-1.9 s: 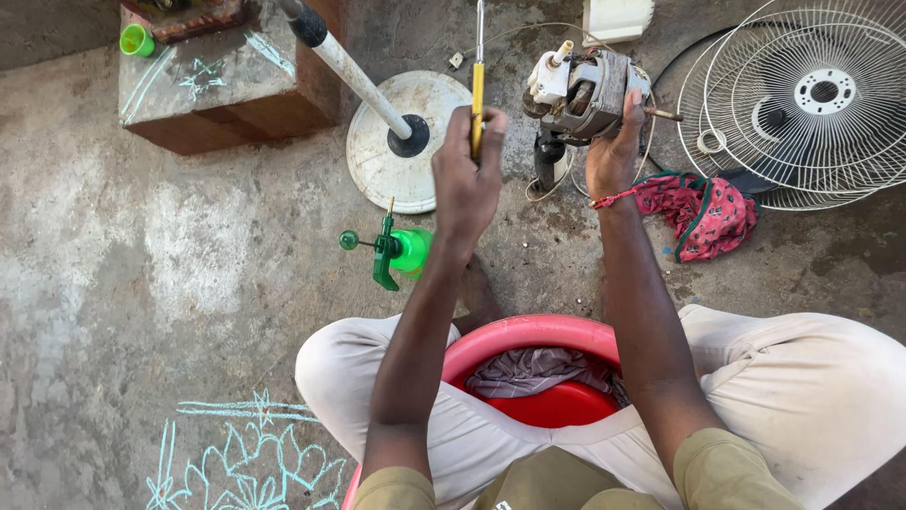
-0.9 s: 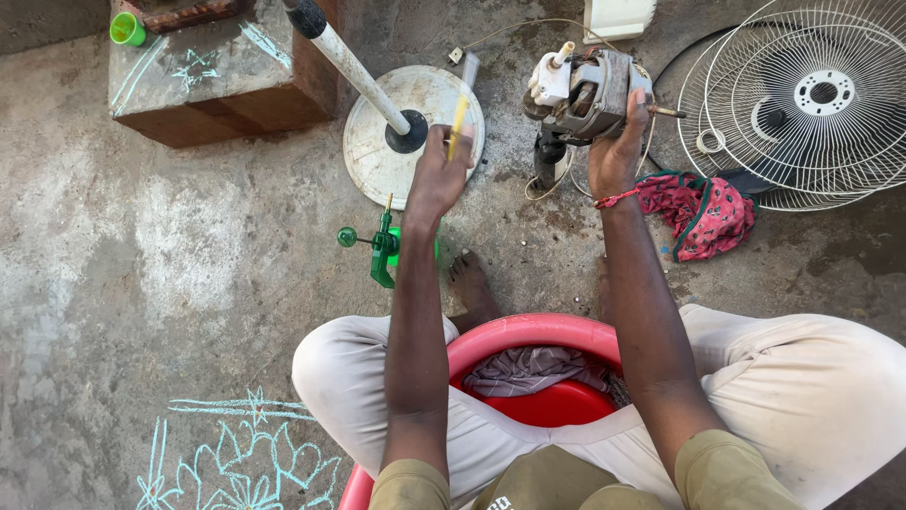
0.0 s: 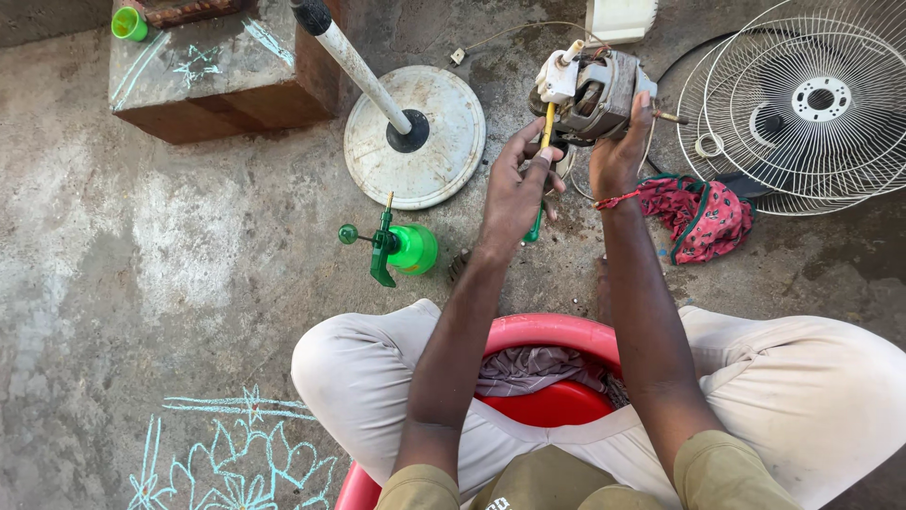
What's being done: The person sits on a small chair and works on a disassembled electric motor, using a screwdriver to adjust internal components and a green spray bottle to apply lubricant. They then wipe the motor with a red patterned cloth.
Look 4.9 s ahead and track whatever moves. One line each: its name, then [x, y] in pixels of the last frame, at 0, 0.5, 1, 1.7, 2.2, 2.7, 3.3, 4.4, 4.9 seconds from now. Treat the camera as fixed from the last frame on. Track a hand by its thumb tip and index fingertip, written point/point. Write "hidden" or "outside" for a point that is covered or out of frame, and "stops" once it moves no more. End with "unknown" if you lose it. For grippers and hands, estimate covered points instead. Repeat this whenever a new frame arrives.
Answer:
grey electric fan motor: [592, 93] [593, 88] [609, 78] [599, 80] [628, 96] [632, 81] [612, 73] stops
yellow screwdriver with green handle: [542, 159] [536, 175] [544, 181] [570, 165] [462, 178] [542, 205] [568, 167] [550, 177] [554, 172]
left hand: [548, 153]/[543, 120] [543, 187]/[535, 147] [547, 191]/[550, 161] [557, 173]/[548, 130] [460, 187]/[460, 161] [535, 218]/[546, 183] [573, 172]/[565, 132] [546, 190]/[550, 149] [552, 186]/[551, 148]
right hand: [650, 101]/[624, 71] [646, 102]/[626, 70] [662, 97]/[645, 63] [648, 94]/[633, 63] [696, 94]/[657, 61] [699, 79]/[664, 46] [675, 82]/[660, 53] [673, 94]/[653, 58] [674, 89]/[652, 57]

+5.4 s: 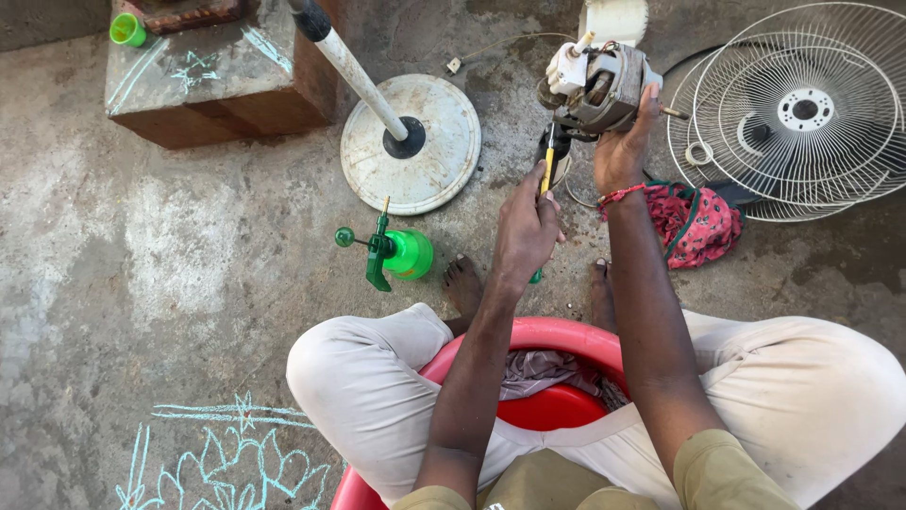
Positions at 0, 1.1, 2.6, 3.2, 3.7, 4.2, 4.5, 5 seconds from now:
grey electric fan motor: [599, 88] [601, 82] [633, 117] [619, 137] [619, 131] [619, 130] [611, 129] [615, 121]
yellow screwdriver with green handle: [545, 187] [553, 178] [501, 198] [533, 188] [522, 184] [547, 182] [500, 180] [538, 168]
left hand: [549, 191]/[544, 157] [554, 182]/[549, 147] [491, 208]/[502, 181] [508, 221]/[544, 176] [496, 197]/[528, 168] [529, 214]/[544, 166] [492, 194]/[498, 163] [517, 193]/[539, 153]
right hand: [659, 94]/[638, 64] [658, 98]/[634, 68] [684, 67]/[619, 77] [649, 80]/[594, 95] [652, 78]/[598, 91] [657, 74]/[600, 86] [654, 74]/[601, 81] [668, 69]/[603, 79]

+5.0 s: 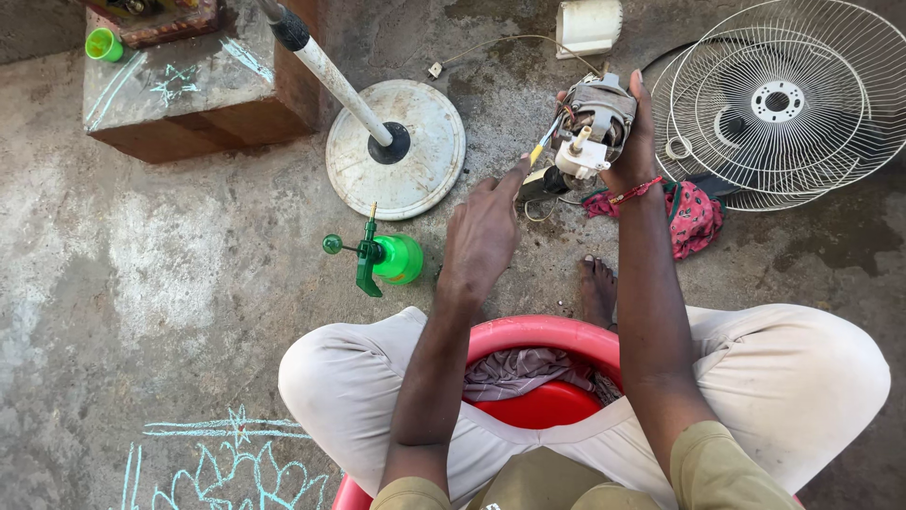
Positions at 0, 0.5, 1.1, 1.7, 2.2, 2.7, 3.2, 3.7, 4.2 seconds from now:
grey electric fan motor: [596, 125] [606, 114] [596, 101] [589, 82] stops
yellow screwdriver with green handle: [522, 173] [485, 181] [559, 136] [521, 205] [542, 172] [533, 192] [525, 206] [512, 211] [516, 206]
left hand: [502, 199]/[523, 158] [467, 200]/[495, 166] [521, 188]/[554, 134] [517, 234]/[521, 194] [540, 207]/[536, 160] [532, 205]/[532, 163] [509, 236]/[520, 200] [512, 216]/[506, 189] [515, 208]/[515, 195]
right hand: [644, 73]/[582, 84] [669, 73]/[612, 72] [669, 85]/[615, 64] [649, 90]/[631, 64] [645, 93]/[629, 69] [642, 92]/[622, 68] [645, 92]/[621, 67] [647, 95]/[630, 70] [638, 95]/[613, 67]

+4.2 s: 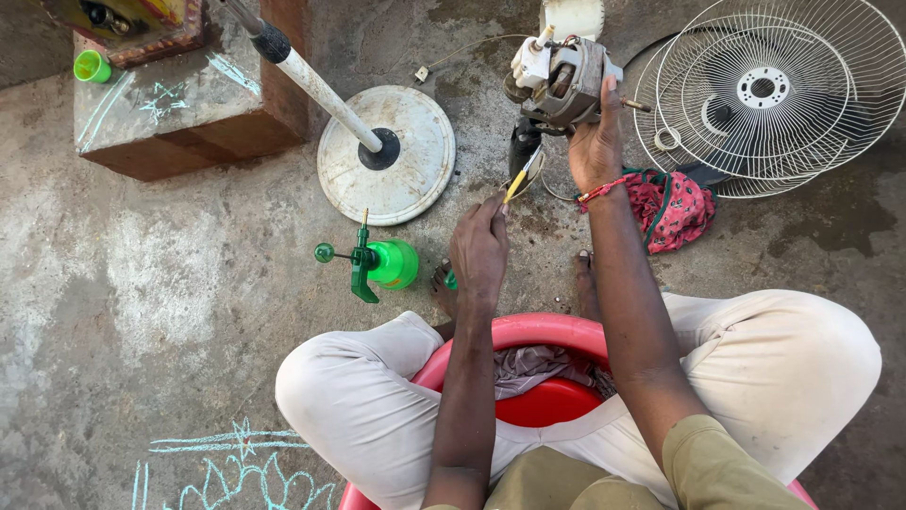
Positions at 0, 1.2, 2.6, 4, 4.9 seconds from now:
grey electric fan motor: [563, 82] [550, 87] [537, 92] [551, 85] [545, 92]
yellow screwdriver with green handle: [503, 207] [467, 121] [468, 137] [461, 134] [432, 159]
left hand: [501, 209]/[500, 196] [486, 134]/[494, 129] [481, 141]/[485, 131] [473, 141]/[486, 132] [438, 156]/[463, 151]
right hand: [616, 90]/[591, 64] [599, 91]/[577, 74] [582, 94]/[563, 83] [602, 90]/[573, 72] [597, 96]/[571, 74]

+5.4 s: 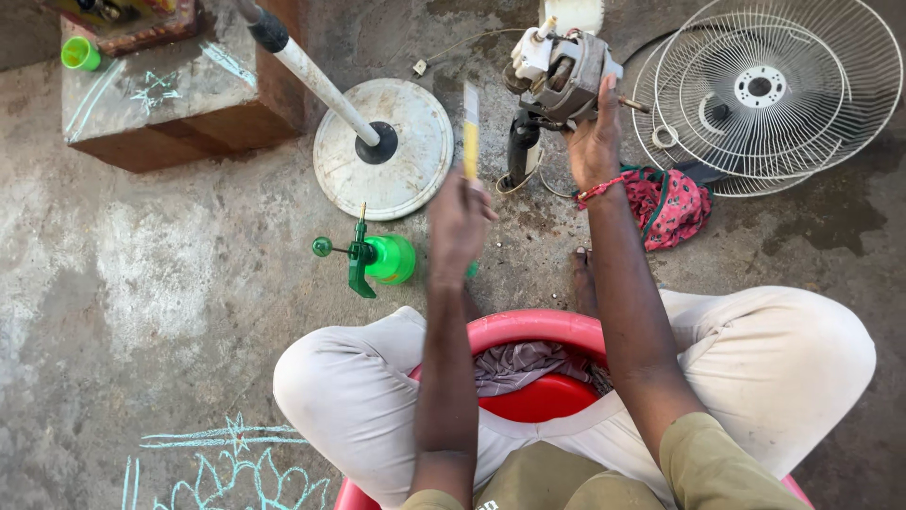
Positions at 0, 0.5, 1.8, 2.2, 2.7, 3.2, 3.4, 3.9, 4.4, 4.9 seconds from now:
grey electric fan motor: [562, 76] [552, 85] [546, 84] [551, 90] [541, 90] [557, 88] [558, 87] [557, 73] [569, 111] [582, 132]
yellow screwdriver with green handle: [470, 177] [512, 169] [523, 179] [522, 185] [525, 184] [495, 201] [515, 156] [494, 190] [430, 177] [450, 130]
left hand: [475, 180]/[472, 157] [517, 164]/[513, 134] [528, 181]/[517, 146] [528, 180]/[520, 149] [530, 185]/[525, 150] [498, 214]/[492, 167] [511, 200]/[511, 147] [494, 206]/[476, 159] [419, 190]/[445, 160] [464, 143]/[488, 128]
right hand: [614, 91]/[590, 66] [605, 93]/[581, 70] [599, 93]/[581, 70] [600, 95]/[579, 71] [595, 95]/[572, 75] [612, 92]/[584, 71] [612, 91]/[584, 69] [610, 91]/[587, 66] [625, 91]/[598, 73] [633, 88]/[572, 87]

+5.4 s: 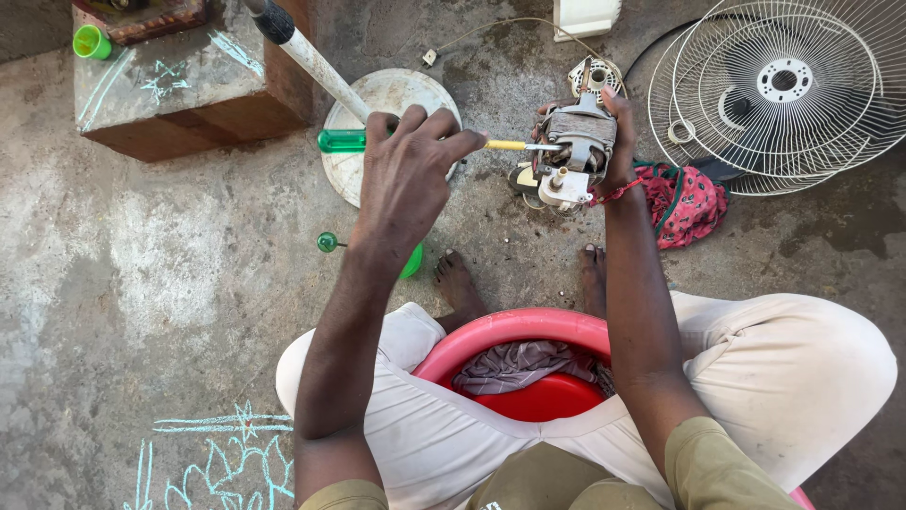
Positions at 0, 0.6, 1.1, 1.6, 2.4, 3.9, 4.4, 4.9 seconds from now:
grey electric fan motor: [575, 149] [569, 120] [524, 109] [496, 91] [531, 93] [523, 111] [512, 108] [499, 115]
yellow screwdriver with green handle: [442, 142] [484, 207] [472, 243] stops
red patterned cloth: [682, 204] [682, 204] [682, 204] [668, 189] [647, 68] [507, 138] [597, 134] [486, 144]
left hand: [444, 147]/[485, 139] [492, 212]/[484, 201] [566, 170]/[545, 137] [554, 131]/[536, 124] [556, 133]/[538, 110] [547, 146]/[551, 120] [542, 147]/[542, 122] [534, 151]/[530, 127]
right hand: [614, 88]/[542, 111] [593, 52]/[560, 73] [558, 43]/[532, 49] [680, 202]/[721, 179] outside [530, 128]/[516, 106] outside [530, 129]/[505, 102]

